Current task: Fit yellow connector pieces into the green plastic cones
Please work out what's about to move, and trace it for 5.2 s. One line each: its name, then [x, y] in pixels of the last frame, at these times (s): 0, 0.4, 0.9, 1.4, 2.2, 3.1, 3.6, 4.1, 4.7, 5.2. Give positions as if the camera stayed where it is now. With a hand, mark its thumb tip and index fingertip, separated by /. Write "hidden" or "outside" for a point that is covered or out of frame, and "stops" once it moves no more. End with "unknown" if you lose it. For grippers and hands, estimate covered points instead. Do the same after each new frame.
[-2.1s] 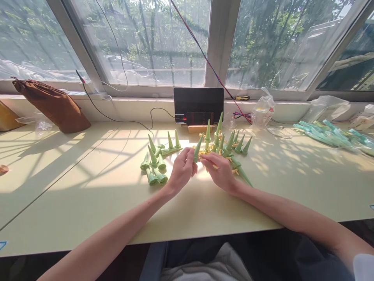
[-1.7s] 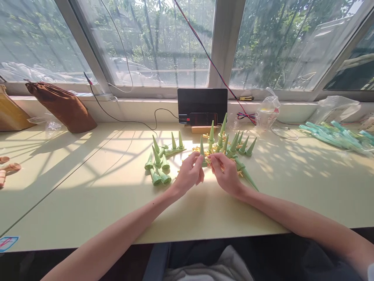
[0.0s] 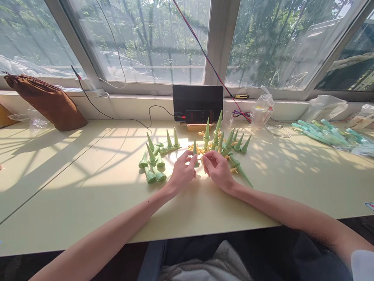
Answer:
left hand: [199, 155]/[197, 159] [199, 155]/[196, 158] [201, 157]/[199, 157] [204, 155]/[200, 157] [205, 158]/[201, 167] [201, 163]/[206, 158] [203, 166]/[203, 164] [207, 165]/[206, 164] [201, 164]/[206, 160] [208, 162]/[205, 167]
right hand: [204, 158]/[205, 161] [202, 159]/[204, 162] [203, 157]/[205, 164] [206, 156]/[206, 162] [208, 154]/[208, 159] [208, 153]/[213, 167] stops

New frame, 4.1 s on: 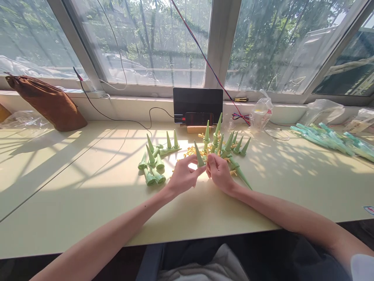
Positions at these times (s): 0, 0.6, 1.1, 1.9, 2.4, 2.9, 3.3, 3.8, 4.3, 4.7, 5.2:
green plastic cone: [199, 157] [202, 159] [198, 156] [198, 156] [201, 157] [199, 156] [199, 155] [202, 158] [203, 160] [205, 161] [206, 162]
left hand: [207, 167]/[205, 166] [201, 166]/[205, 162] [207, 164]/[205, 169] [207, 164]/[204, 170] [203, 166]/[202, 165] [208, 165]/[204, 168] [206, 161]/[201, 170] [203, 165]/[204, 165] [202, 164]/[207, 159] stops

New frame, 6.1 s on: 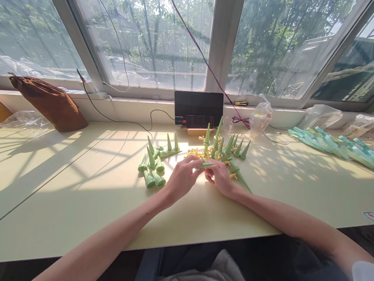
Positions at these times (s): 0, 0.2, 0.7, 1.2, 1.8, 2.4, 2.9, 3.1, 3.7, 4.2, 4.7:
green plastic cone: [205, 165] [206, 164] [205, 164] [205, 164] [203, 162] [198, 158] [200, 160] [203, 163] [198, 157] stops
left hand: [204, 169]/[207, 165] [204, 168]/[208, 165] [205, 168]/[210, 164] [206, 168]/[211, 163] [205, 166]/[208, 163] [206, 166]/[206, 164] [201, 168]/[203, 167] [202, 169]/[204, 168] [206, 167]/[205, 171] [206, 168]/[203, 171] [206, 169]/[202, 171]
right hand: [208, 164]/[213, 173] [208, 164]/[213, 174] [209, 163]/[212, 173] [209, 163]/[211, 172] [207, 164]/[212, 172] [205, 162]/[207, 168] [208, 159]/[210, 172] stops

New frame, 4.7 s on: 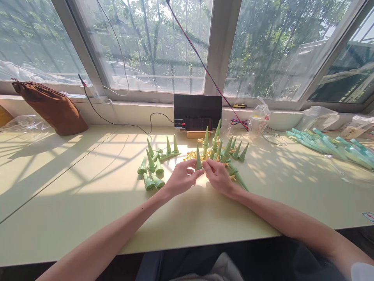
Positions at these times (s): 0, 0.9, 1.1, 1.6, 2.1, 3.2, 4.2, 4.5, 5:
green plastic cone: [199, 159] [200, 161] [200, 161] [199, 160] [196, 162] [198, 160] [192, 163] [192, 164] [194, 162]
left hand: [205, 172]/[201, 173] [205, 171]/[200, 174] [205, 171]/[199, 174] [204, 170]/[198, 175] [200, 163]/[195, 170] [199, 158]/[200, 166] [199, 161]/[193, 171] [199, 160]/[195, 169] [201, 161]/[198, 167]
right hand: [204, 163]/[211, 173] [203, 162]/[207, 173] [204, 163]/[207, 173] [204, 163]/[205, 169] [202, 165]/[201, 168] [198, 170]/[201, 168] [197, 172]/[200, 176] [200, 166]/[202, 173] [202, 165]/[201, 167]

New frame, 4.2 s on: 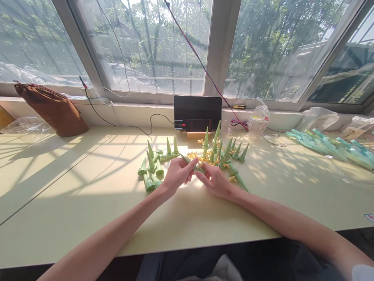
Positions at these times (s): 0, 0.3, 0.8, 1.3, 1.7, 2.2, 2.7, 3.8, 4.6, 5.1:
left hand: [199, 162]/[193, 172] [199, 161]/[195, 170] [200, 162]/[197, 169] [199, 161]/[195, 170] [199, 163]/[192, 172] [201, 165]/[196, 172] [200, 165]/[194, 174] [201, 163]/[196, 172] [198, 159]/[199, 168] [196, 156]/[195, 163]
right hand: [197, 173]/[200, 177] [200, 167]/[202, 174] [202, 166]/[201, 168] [202, 166]/[203, 172] [202, 167]/[211, 175] [202, 168]/[210, 177] [201, 168]/[209, 176] [201, 168]/[209, 177] [195, 173]/[202, 174] [198, 171]/[202, 168]

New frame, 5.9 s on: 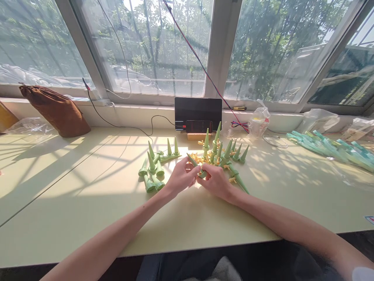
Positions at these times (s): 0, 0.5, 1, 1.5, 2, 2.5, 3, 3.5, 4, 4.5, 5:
green plastic cone: [197, 167] [197, 167] [199, 165] [200, 165] [200, 165] [201, 165] [199, 163] [198, 164] [195, 163] [192, 166] [189, 173]
yellow connector piece: hidden hidden hidden [180, 171] [182, 171] [182, 171] [201, 167] [203, 167] [202, 167] [201, 168] [194, 176]
left hand: [203, 166]/[198, 167] [202, 167]/[198, 168] [202, 166]/[198, 170] [174, 167]/[172, 167] [172, 174]/[176, 175] [172, 174]/[177, 173] [200, 165]/[199, 170] [202, 167]/[201, 173] [201, 165]/[201, 170] [201, 166]/[200, 171] [193, 169]/[194, 172]
right hand: [199, 176]/[205, 178] [199, 177]/[208, 179] [198, 175]/[201, 176] [198, 173]/[205, 175] [198, 173]/[205, 175] [198, 172]/[199, 168] [197, 173]/[198, 165] [196, 173]/[198, 169] [196, 172]/[197, 173] [198, 171]/[196, 169] [201, 168]/[197, 167]

